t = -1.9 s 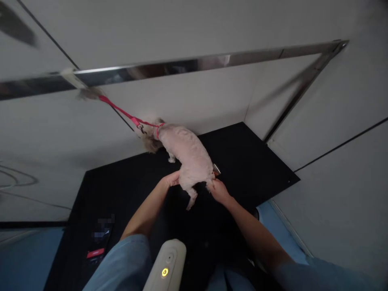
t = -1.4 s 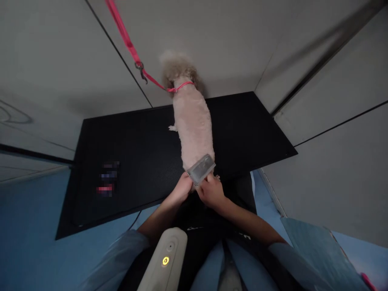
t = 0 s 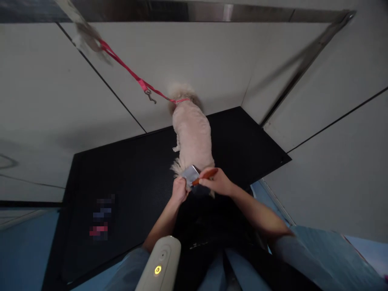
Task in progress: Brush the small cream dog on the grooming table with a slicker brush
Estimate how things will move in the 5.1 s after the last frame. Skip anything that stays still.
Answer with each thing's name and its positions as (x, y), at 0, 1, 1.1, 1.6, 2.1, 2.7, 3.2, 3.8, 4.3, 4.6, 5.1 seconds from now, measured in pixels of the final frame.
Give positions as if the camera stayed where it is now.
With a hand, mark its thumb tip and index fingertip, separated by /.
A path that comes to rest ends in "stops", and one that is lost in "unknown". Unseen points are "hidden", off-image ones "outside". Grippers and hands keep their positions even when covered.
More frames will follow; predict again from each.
slicker brush with orange handle: (198, 176) (218, 160) (198, 176) (206, 166) (217, 149) (214, 161) (235, 147) (212, 164) (219, 131) (215, 140) (228, 140)
small cream dog: hidden (193, 135) (193, 135) (197, 132) (196, 130) (196, 128) (196, 132) (196, 131) (193, 133) stops
right hand: (204, 175)/(206, 174) (210, 168)/(211, 166) (209, 167)/(209, 165) (215, 157)/(215, 156) (217, 154)/(216, 152) (225, 149)/(225, 146) (230, 152)/(229, 150) (217, 153)/(217, 150) (215, 148)/(215, 145) (213, 152)/(214, 149) (223, 153)/(223, 150)

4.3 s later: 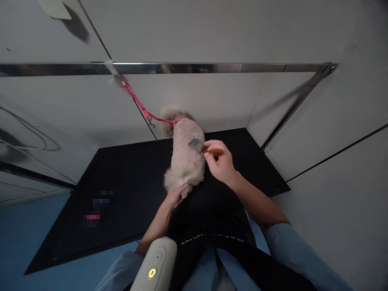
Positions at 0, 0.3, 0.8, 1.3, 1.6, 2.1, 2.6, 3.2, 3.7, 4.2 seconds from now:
slicker brush with orange handle: (203, 148) (199, 156) (212, 157) (193, 167) (193, 161) (191, 177) (196, 174) (197, 183) (209, 170) (212, 156)
left hand: (188, 184)/(186, 189) (191, 184)/(187, 189) (187, 187)/(182, 193) (185, 188)/(181, 194) (185, 188)/(181, 196) (187, 189)/(184, 195) (189, 188)/(185, 192) (192, 190)/(187, 192) (188, 185)/(185, 193) (193, 187)/(189, 188)
right hand: (197, 162)/(197, 160) (196, 166)/(196, 163) (204, 168)/(205, 165) (193, 166)/(196, 165) (192, 164)/(194, 163) (198, 166)/(198, 163) (203, 168)/(204, 165) (205, 175)/(206, 172) (210, 170)/(211, 167) (208, 163)/(207, 160)

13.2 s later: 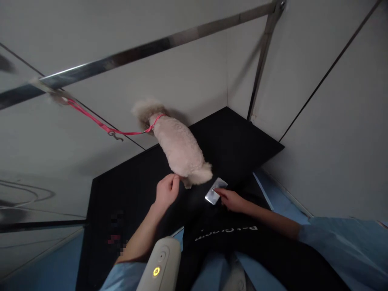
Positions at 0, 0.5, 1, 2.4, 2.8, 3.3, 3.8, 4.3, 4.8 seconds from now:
slicker brush with orange handle: (217, 192) (224, 180) (200, 165) (211, 142) (202, 158) (208, 150) (218, 142) (223, 139) (216, 143)
left hand: (181, 176)/(183, 176) (200, 167)/(204, 167) (180, 149)/(179, 153) (176, 158)/(171, 157) (172, 159)/(171, 159) (175, 159)/(172, 158) (182, 156)/(180, 159) (185, 149)/(183, 158) (177, 155)/(175, 155)
right hand: (218, 195)/(210, 188) (223, 179)/(226, 179) (208, 167)/(209, 166) (212, 144)/(213, 147) (210, 147)/(211, 149) (210, 145)/(212, 147) (217, 143)/(217, 144) (222, 145)/(222, 144) (216, 146)/(218, 146)

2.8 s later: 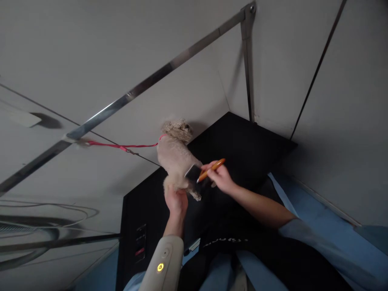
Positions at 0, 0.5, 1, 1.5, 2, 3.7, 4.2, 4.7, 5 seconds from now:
slicker brush with orange handle: (202, 172) (208, 164) (213, 156) (217, 153) (212, 156) (216, 157) (214, 158) (201, 161) (197, 169)
left hand: (174, 177)/(174, 177) (176, 178)/(175, 176) (182, 174)/(181, 175) (183, 167)/(184, 174) (178, 173)/(176, 173) (180, 170)/(181, 178) (182, 167)/(180, 178) (179, 166)/(176, 178) (179, 163)/(175, 176)
right hand: (208, 161)/(211, 162) (208, 159)/(212, 159) (212, 157)/(214, 157) (215, 159)/(217, 158) (212, 160)/(216, 159) (214, 163)/(217, 161) (210, 166)/(213, 165) (201, 169)/(202, 167) (196, 176)/(197, 174)

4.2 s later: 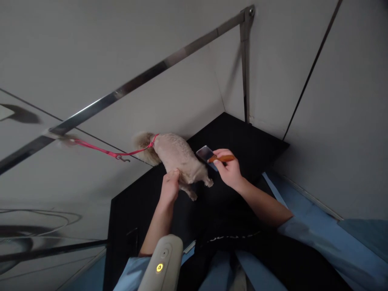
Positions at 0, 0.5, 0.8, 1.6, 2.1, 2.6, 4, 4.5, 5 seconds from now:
slicker brush with orange handle: (213, 158) (200, 160) (195, 169) (205, 157) (194, 174) (195, 175) (196, 176) (195, 183) (198, 196)
left hand: (178, 167)/(176, 178) (175, 166)/(173, 178) (176, 163)/(172, 176) (165, 173)/(167, 168) (165, 172)/(165, 173) (168, 170)/(169, 178) (183, 149)/(184, 152) (187, 152)/(185, 154) (187, 152)/(185, 155)
right hand: (209, 165)/(211, 164) (199, 168)/(201, 167) (195, 175)/(196, 173) (208, 160)/(211, 160) (201, 169)/(203, 167) (205, 162)/(208, 161) (200, 197)/(192, 194) (200, 199)/(193, 197) (196, 206)/(195, 206)

